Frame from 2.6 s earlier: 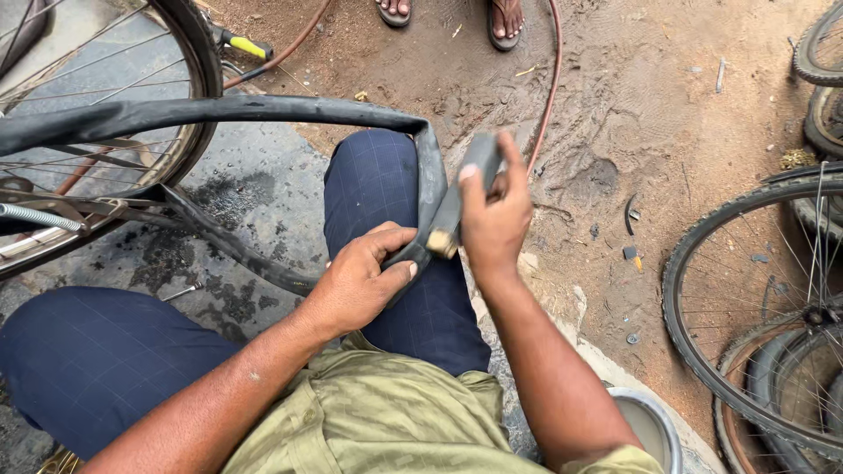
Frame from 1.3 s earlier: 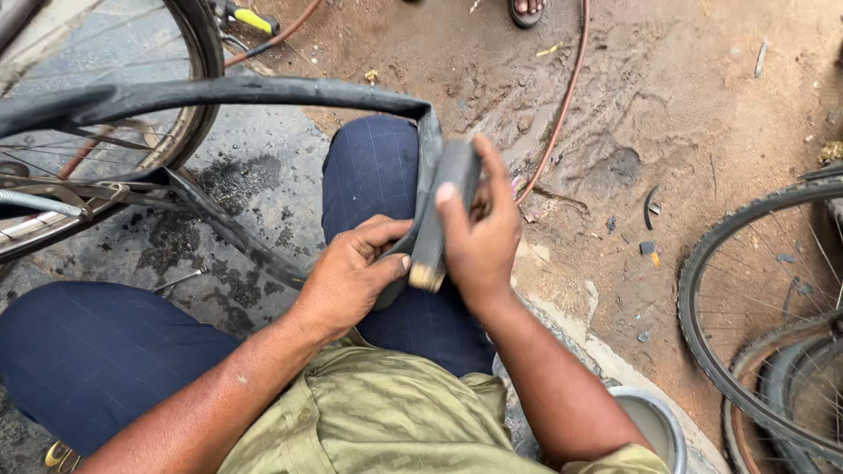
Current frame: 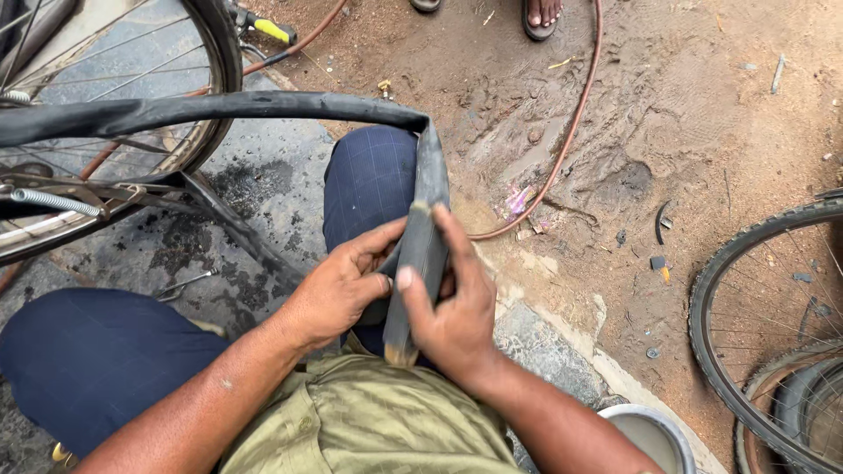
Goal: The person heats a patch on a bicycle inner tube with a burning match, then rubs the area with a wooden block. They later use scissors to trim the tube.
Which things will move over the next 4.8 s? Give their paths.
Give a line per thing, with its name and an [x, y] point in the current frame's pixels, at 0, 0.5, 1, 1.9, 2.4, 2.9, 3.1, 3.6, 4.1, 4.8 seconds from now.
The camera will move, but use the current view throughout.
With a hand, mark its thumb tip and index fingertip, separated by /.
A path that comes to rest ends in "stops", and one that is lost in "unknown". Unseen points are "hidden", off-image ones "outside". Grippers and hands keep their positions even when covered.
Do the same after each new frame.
wooden block wrapped in gray sandpaper: [414, 283] [422, 292] [424, 283] [414, 289] [410, 293] [406, 284] [461, 164] [478, 152] [473, 178] [408, 283]
black bicycle inner tube: [428, 128] [426, 131] [425, 132] [417, 122] [413, 123] [417, 128] [416, 131] [422, 132] [420, 138] [410, 129]
left hand: [390, 288]/[418, 218] [387, 284]/[424, 243] [388, 279]/[421, 242] [384, 275]/[419, 226] [385, 279]/[418, 226] [382, 278]/[415, 220] [382, 278]/[414, 222] [383, 274]/[417, 227] stops
right hand: [428, 241]/[466, 180] [431, 262]/[465, 207] [430, 256]/[466, 201] [426, 242]/[462, 180] [426, 249]/[463, 191] [422, 247]/[454, 188] [469, 155]/[505, 117] [475, 140]/[517, 101] [475, 170]/[512, 134] [419, 235]/[451, 174]

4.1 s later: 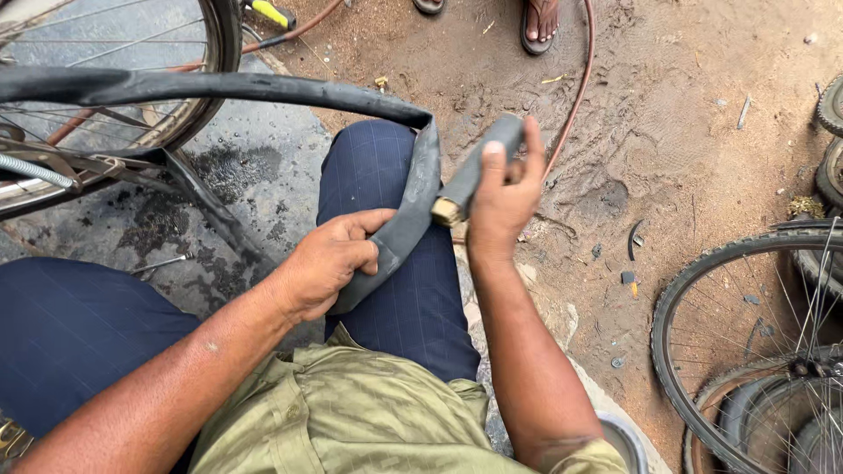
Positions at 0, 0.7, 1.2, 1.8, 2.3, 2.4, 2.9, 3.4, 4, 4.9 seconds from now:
wooden block wrapped in gray sandpaper: [478, 169] [408, 273] [487, 195] [395, 314] [439, 199] [431, 216] hidden hidden hidden hidden
black bicycle inner tube: [428, 122] [423, 112] [420, 115] [431, 128] [362, 115] [397, 90] stops
brass-handled scissors: [12, 436] [12, 436] [12, 436] [12, 436] [12, 436] [12, 436] [12, 436] [29, 412] outside outside
left hand: [379, 261]/[415, 220] [376, 261]/[419, 215] [345, 269]/[343, 255] [356, 275]/[345, 276] [262, 247]/[247, 227] [170, 262]/[146, 239] [215, 332]/[214, 327] [142, 326]/[129, 324] [71, 375]/[60, 368] [58, 327]/[119, 318]
right hand: [482, 161]/[522, 126] [423, 224]/[461, 163] [503, 182]/[469, 165] [383, 297]/[365, 235] [433, 208]/[456, 192] [424, 222]/[443, 214] [374, 232]/[388, 215] [376, 222]/[381, 200] [321, 158]/[298, 133] [219, 319]/[146, 297]

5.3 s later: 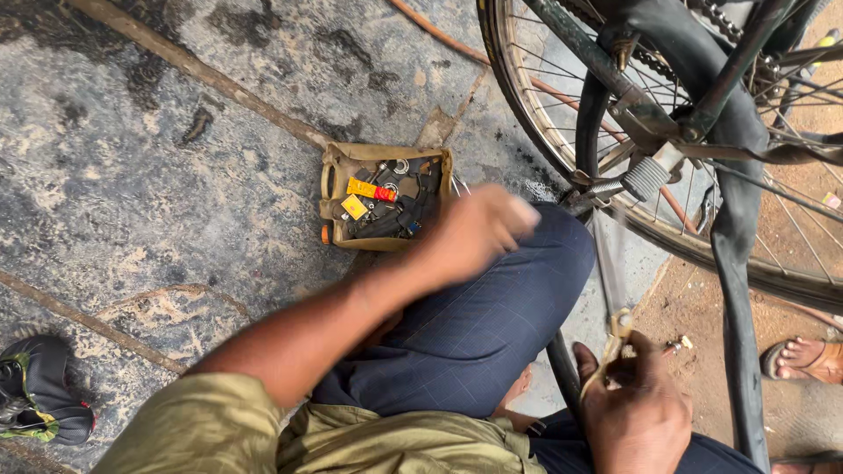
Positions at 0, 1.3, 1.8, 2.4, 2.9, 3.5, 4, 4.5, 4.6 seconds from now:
brass-handled scissors: [619, 320] [738, 379] outside outside outside outside outside outside outside
gray rubber scrap: hidden [565, 327] [603, 372] [602, 387] [569, 295] [656, 319] [641, 343] [632, 344] [633, 346]
left hand: [509, 222]/[506, 228] [554, 305]/[583, 298] [577, 375]/[584, 371] [594, 353]/[600, 352] [588, 297]/[584, 294] [638, 325]/[638, 314] [634, 333]/[629, 337] [632, 341]/[626, 343] [633, 342]/[626, 344]
right hand: [578, 357]/[624, 340] [596, 363]/[620, 345] [639, 406]/[667, 400] [636, 414]/[671, 407] [628, 415]/[676, 407] [562, 434]/[562, 399] [556, 444]/[564, 412] [547, 446]/[558, 423] [545, 443]/[556, 422]

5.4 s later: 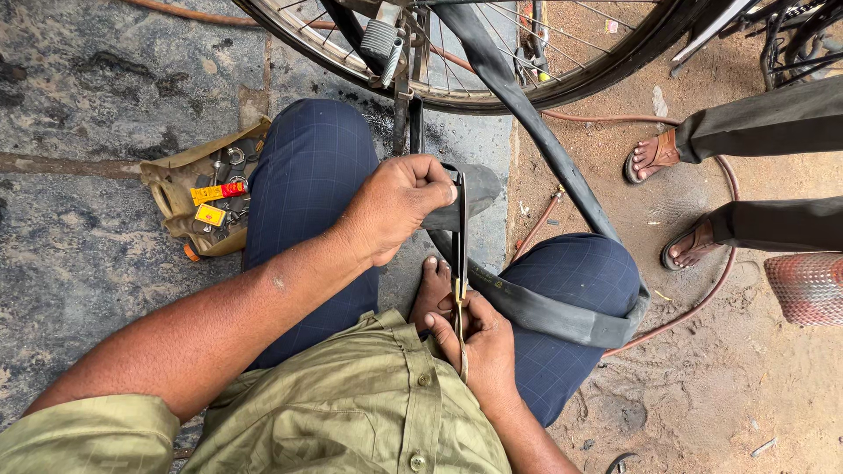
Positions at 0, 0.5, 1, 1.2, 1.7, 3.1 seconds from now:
brass-handled scissors: [461, 282] [460, 283] [462, 281] [457, 280] [479, 247] [465, 271]
gray rubber scrap: [461, 194] [472, 222] [475, 225] [473, 234] [249, 140] hidden
left hand: [454, 193]/[448, 199] [455, 212]/[446, 218] [455, 223]/[450, 228] [453, 214]/[445, 219] [223, 137]/[220, 144] [440, 200]/[447, 195]
right hand: [427, 319]/[442, 311] [427, 317]/[441, 313] [427, 315]/[441, 307] [426, 314]/[439, 311] [451, 287]/[459, 280] [432, 301]/[467, 276]

